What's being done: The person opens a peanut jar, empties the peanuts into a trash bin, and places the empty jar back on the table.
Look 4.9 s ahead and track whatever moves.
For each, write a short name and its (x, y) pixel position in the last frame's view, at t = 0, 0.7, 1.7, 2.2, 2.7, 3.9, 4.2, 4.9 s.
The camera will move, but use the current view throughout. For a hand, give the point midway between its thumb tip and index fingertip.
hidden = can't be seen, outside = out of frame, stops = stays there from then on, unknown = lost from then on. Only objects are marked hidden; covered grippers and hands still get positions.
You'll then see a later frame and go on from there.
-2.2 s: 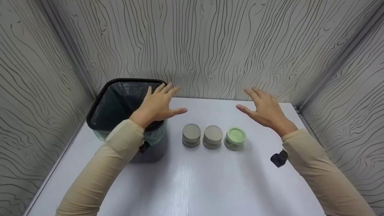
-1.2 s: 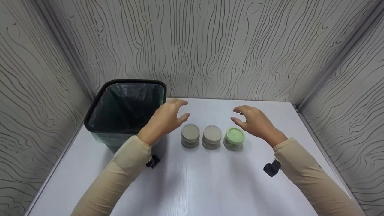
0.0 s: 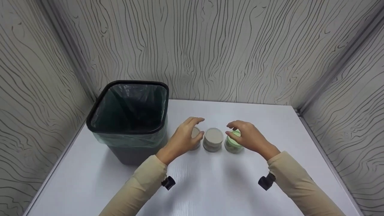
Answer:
left hand: (208, 131) (199, 136) (190, 144) (189, 145) (191, 144) (195, 143) stops
right hand: (231, 135) (225, 145) (225, 146) (222, 148) (217, 154) (212, 163) stops

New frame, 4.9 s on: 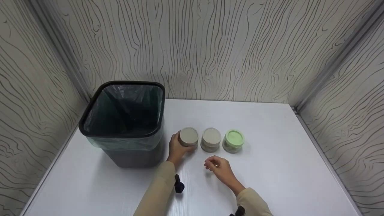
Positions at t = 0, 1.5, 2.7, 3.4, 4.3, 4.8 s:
clear peanut jar: (188, 143) (191, 150) (194, 158) (199, 161) (201, 162) (201, 163)
round beige jar lid: (188, 135) (192, 142) (197, 151) (203, 155) (207, 157) (207, 158)
left hand: (194, 144) (196, 150) (201, 159) (205, 162) (208, 165) (209, 166)

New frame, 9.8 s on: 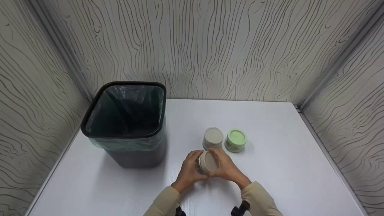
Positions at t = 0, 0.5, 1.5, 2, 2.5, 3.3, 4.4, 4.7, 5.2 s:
round beige jar lid: (209, 162) (209, 163) (210, 159) (210, 160) (211, 161) (211, 162) (214, 160) (216, 160) (219, 160)

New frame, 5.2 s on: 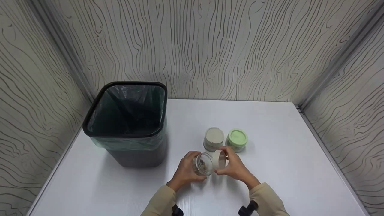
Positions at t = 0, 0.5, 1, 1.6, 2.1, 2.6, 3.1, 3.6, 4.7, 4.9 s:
round beige jar lid: (220, 160) (225, 162) (230, 163) (236, 163) (242, 161) (248, 159) (254, 158) (257, 158) (267, 158) (267, 158)
right hand: (221, 165) (227, 167) (232, 169) (238, 167) (244, 165) (252, 162) (260, 161) (264, 162) (274, 164) (273, 163)

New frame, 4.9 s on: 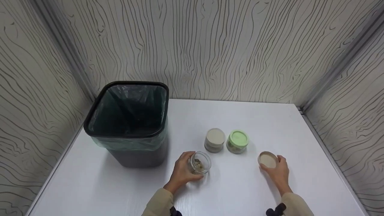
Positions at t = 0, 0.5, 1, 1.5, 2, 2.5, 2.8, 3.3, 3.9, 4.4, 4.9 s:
clear peanut jar: (200, 163) (198, 162) (195, 160) (195, 157) (196, 152) (197, 145) (197, 140) (199, 132) (181, 113) (164, 106) (150, 104)
left hand: (204, 169) (203, 167) (201, 165) (201, 162) (202, 156) (203, 149) (203, 145) (204, 137) (186, 119) (168, 111) (154, 109)
right hand: (275, 165) (274, 163) (261, 161) (248, 160) (238, 160) (227, 161) (219, 161) (209, 161) (194, 149) (182, 139) (173, 131)

